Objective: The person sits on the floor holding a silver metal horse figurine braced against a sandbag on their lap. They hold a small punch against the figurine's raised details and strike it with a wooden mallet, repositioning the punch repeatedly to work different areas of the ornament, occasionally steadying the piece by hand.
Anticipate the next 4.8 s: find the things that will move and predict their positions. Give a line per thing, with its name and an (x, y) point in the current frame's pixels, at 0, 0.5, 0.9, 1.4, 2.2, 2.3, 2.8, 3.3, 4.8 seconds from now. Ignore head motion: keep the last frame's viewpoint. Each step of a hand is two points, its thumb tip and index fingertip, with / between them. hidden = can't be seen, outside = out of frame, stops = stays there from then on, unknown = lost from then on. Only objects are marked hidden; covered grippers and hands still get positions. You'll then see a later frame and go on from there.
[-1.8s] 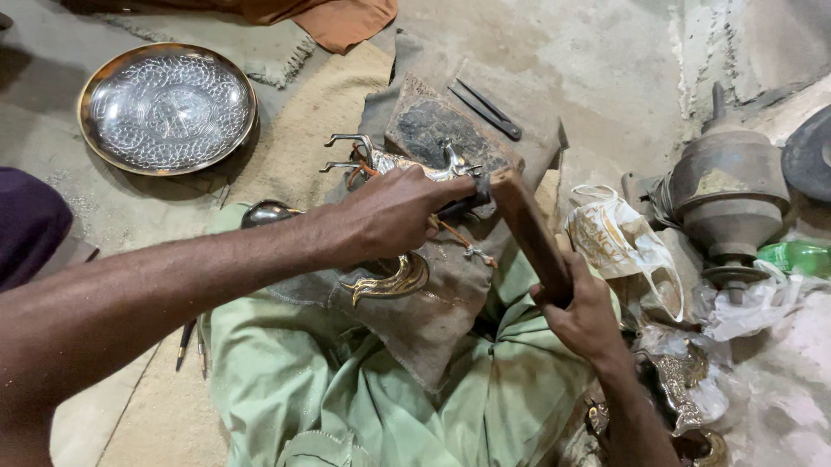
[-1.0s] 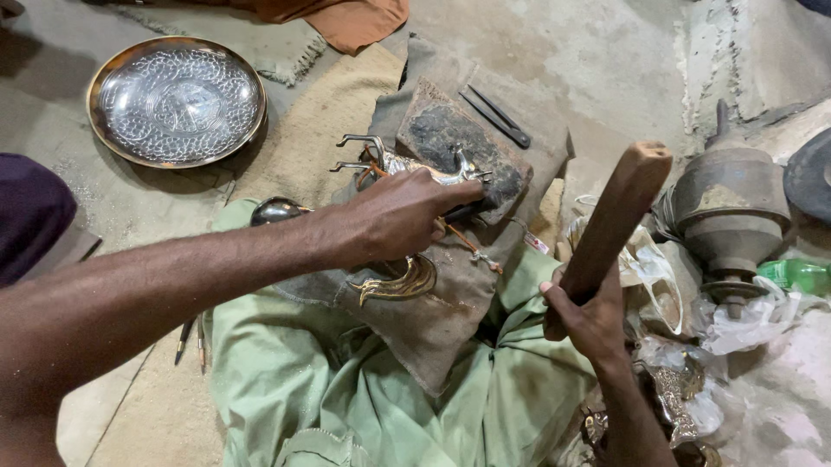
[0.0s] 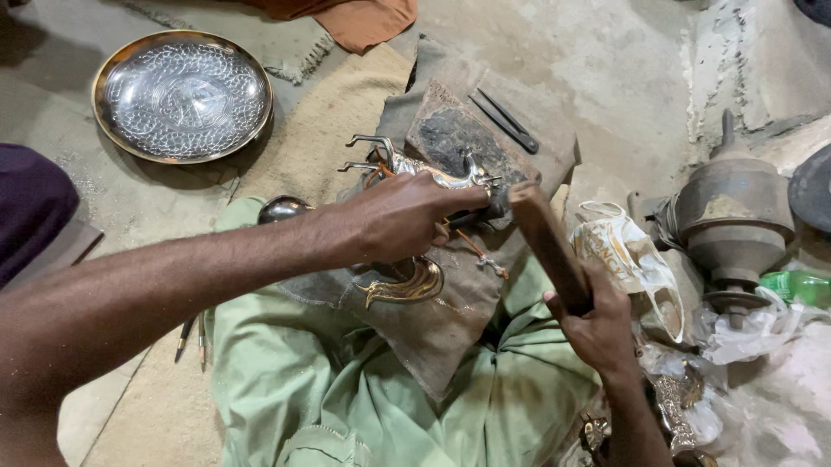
wooden mallet: (551, 249) (595, 251) (562, 250) (581, 253) (603, 245) (559, 250) (575, 232) (641, 221) (659, 185)
small dark metal punch: (473, 214) (468, 217) (469, 217) (461, 221) (456, 220) (457, 219) (453, 218) (454, 219) (447, 218)
left hand: (452, 235)/(488, 199) (445, 235)/(492, 198) (441, 236)/(486, 199) (433, 238)/(480, 201) (431, 242)/(467, 204) (433, 242)/(468, 201) stops
right hand: (548, 294)/(571, 269) (555, 292)/(582, 269) (555, 293)/(582, 268) (562, 296)/(589, 272) (579, 292)/(609, 262) (580, 293)/(603, 256) (588, 272)/(606, 241) (598, 259)/(619, 227) (593, 236)/(615, 209)

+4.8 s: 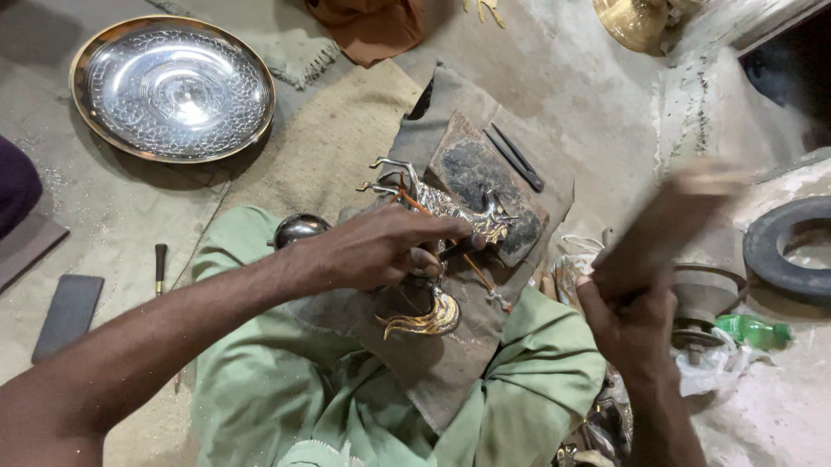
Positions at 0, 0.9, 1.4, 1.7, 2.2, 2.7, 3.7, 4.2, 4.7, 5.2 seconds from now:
wooden mallet: (653, 236) (604, 251) (653, 246) (605, 241) (530, 256) (534, 254) (557, 249) (578, 236) (599, 227) (567, 223)
small dark metal punch: (458, 249) (454, 248) (449, 246) (448, 247) (443, 249) (443, 247) (441, 241) (443, 233) (439, 229) (436, 226)
left hand: (437, 272)/(479, 230) (421, 267)/(470, 230) (424, 269)/(469, 234) (413, 261)/(463, 229) (425, 268)/(464, 232) (424, 267)/(462, 231) (411, 258)/(456, 224) (413, 257)/(457, 224) (407, 247)/(454, 216) (411, 254)/(447, 207)
right hand: (588, 275)/(612, 254) (593, 270)/(610, 246) (595, 274)/(614, 246) (578, 285)/(585, 268) (575, 286)/(604, 248) (570, 288)/(589, 252) (559, 290)/(588, 254) (557, 289)/(585, 255) (548, 286)/(573, 253) (540, 281)/(565, 252)

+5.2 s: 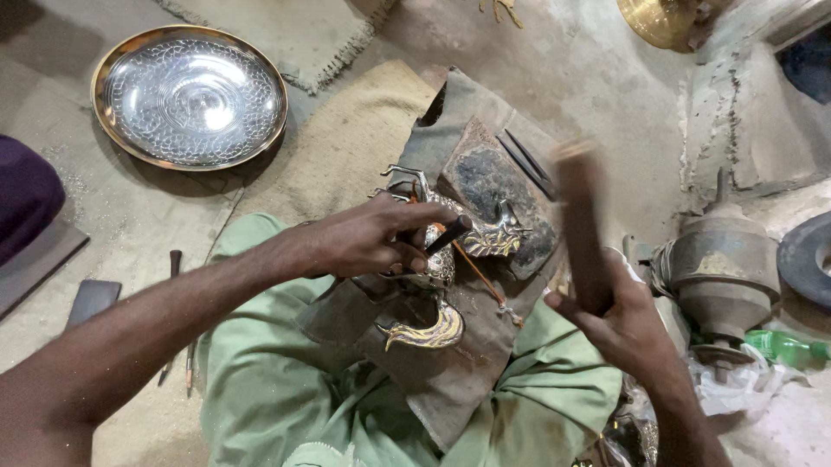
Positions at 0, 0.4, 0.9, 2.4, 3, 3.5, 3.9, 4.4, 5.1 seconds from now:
wooden mallet: (584, 233) (626, 224) (537, 246) (630, 232) (563, 267) (564, 323) (543, 319) (587, 304) (566, 291)
small dark metal punch: (447, 236) (446, 234) (442, 233) (443, 243) (438, 252) (512, 239) (516, 256) (513, 253) (516, 247)
silver horse figurine: (441, 218) (440, 220) (438, 224) (441, 229) (444, 224) (426, 200) (434, 209) stops
left hand: (420, 264)/(458, 216) (422, 265)/(461, 217) (419, 267)/(454, 216) (414, 273)/(460, 227) (388, 283)/(456, 240) (479, 268)/(518, 221) (489, 261)/(506, 251) (484, 260)/(514, 245) (474, 262)/(504, 247)
right hand: (554, 293)/(582, 263) (558, 287)/(587, 264) (545, 296)/(572, 268) (550, 296)/(574, 278) (537, 319)/(564, 282) (530, 363)/(554, 341) (521, 363)/(541, 339) (548, 351)/(571, 323) (554, 350)/(573, 318)

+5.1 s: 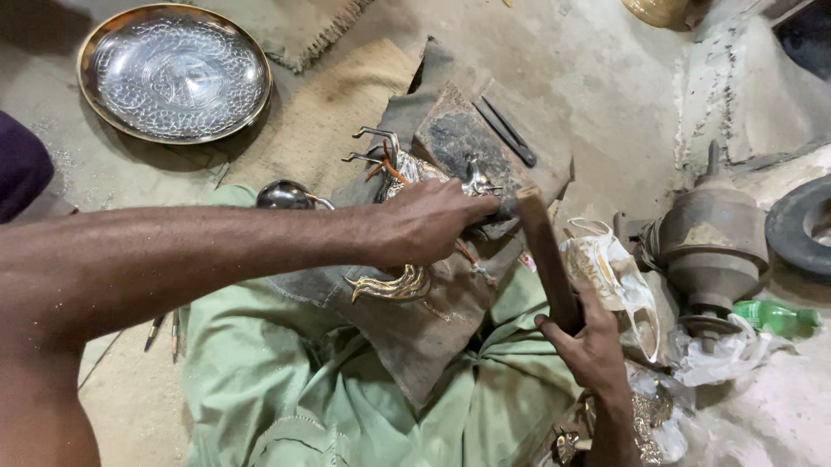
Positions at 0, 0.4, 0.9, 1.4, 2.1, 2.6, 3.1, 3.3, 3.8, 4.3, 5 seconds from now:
wooden mallet: (551, 263) (552, 262) (582, 263) (588, 257) (561, 252) (641, 238) (572, 242) (575, 237) (618, 235) (603, 234) (577, 224)
small dark metal punch: (493, 214) (493, 215) (485, 221) (482, 224) (485, 222) (481, 222) (472, 223) (466, 226) (458, 226) (453, 231) (448, 230)
left hand: (452, 229)/(482, 215) (451, 227)/(484, 214) (442, 230)/(494, 210) (441, 235)/(497, 208) (436, 232)/(493, 205) (440, 236)/(496, 206) (441, 245)/(492, 205) (434, 245)/(485, 209) (429, 246)/(482, 210) (425, 252)/(472, 215) (424, 252)/(473, 211)
right hand: (538, 321)/(558, 290) (536, 316)/(556, 292) (543, 311)/(566, 287) (558, 309)/(583, 273) (561, 302)/(581, 262) (576, 279)/(607, 252) (580, 267)/(601, 244) (577, 265)/(598, 237) (580, 258)/(611, 231) (588, 258)/(609, 227) (594, 247)/(620, 221)

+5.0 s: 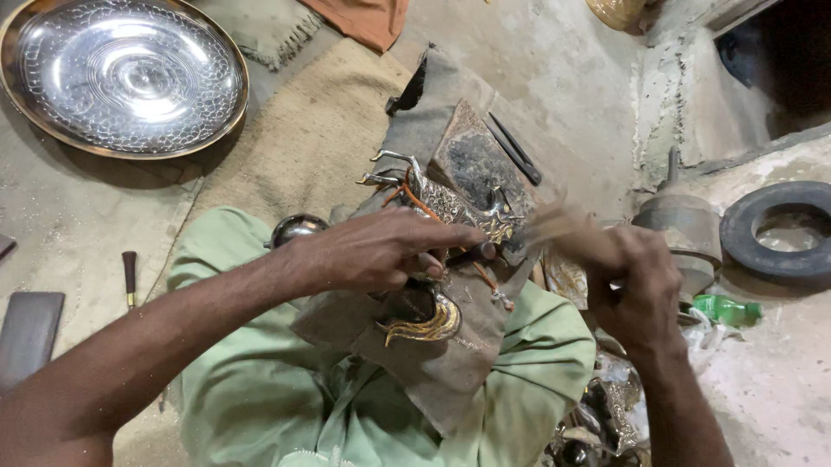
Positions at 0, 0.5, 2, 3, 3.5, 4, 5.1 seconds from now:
wooden mallet: (578, 240) (628, 221) (527, 239) (527, 232) (562, 210) (656, 300) (418, 442)
small dark metal punch: (467, 256) (462, 250) (441, 238) (439, 230) (423, 227) (302, 88) (263, 170)
silver horse figurine: (436, 204) (437, 202) (432, 211) (428, 227) (426, 233) (425, 226) (408, 209)
orange cord: (479, 270) (479, 270) (479, 270) (479, 270) (479, 270) (479, 270) (468, 252)
left hand: (442, 278)/(494, 237) (432, 276)/(485, 233) (412, 259)/(461, 218) (410, 255)/(455, 211) (398, 254)/(436, 208) (328, 140)/(317, 72) (305, 186)/(299, 195)
right hand: (593, 261)/(621, 240) (592, 255)/(611, 220) (558, 269)/(576, 232) (553, 273)/(573, 239) (544, 271)/(557, 223) (571, 338)/(604, 313) (446, 253)/(451, 238)

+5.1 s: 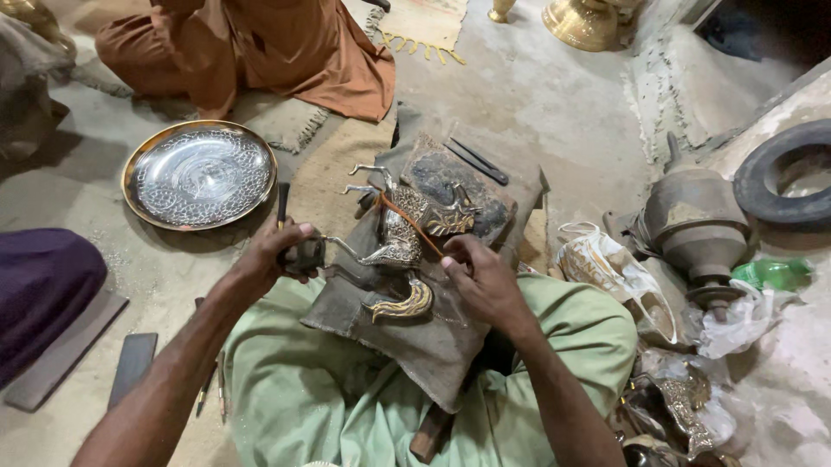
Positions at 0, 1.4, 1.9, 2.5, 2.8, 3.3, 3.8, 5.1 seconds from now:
small dark metal punch: (282, 214) (420, 346) (289, 160) (302, 192) (367, 217) (343, 268) (341, 275) (369, 165)
silver horse figurine: (404, 227) (428, 217) (422, 211) (425, 218) (427, 218) (413, 255) (428, 266) (432, 268)
orange cord: (418, 228) (438, 179) (405, 227) (402, 252) (411, 278) (418, 306) (418, 306) (400, 271)
dark worn rectangular block: (454, 185) (454, 185) (454, 185) (454, 185) (454, 185) (454, 185) (438, 230) (445, 238)
left hand: (313, 219)/(314, 231) (390, 342)/(396, 320) (363, 204)/(340, 151) (331, 216)/(306, 222) (382, 261)/(371, 242) (360, 296)/(347, 278) (361, 297)/(345, 288) (394, 188)/(392, 180)
right hand: (444, 259)/(448, 246) (515, 262)/(510, 202) (438, 309)/(412, 259) (507, 268)/(517, 290) (465, 248)/(471, 257) (498, 249)/(509, 236) (480, 295)/(503, 208) (463, 358)/(473, 340)

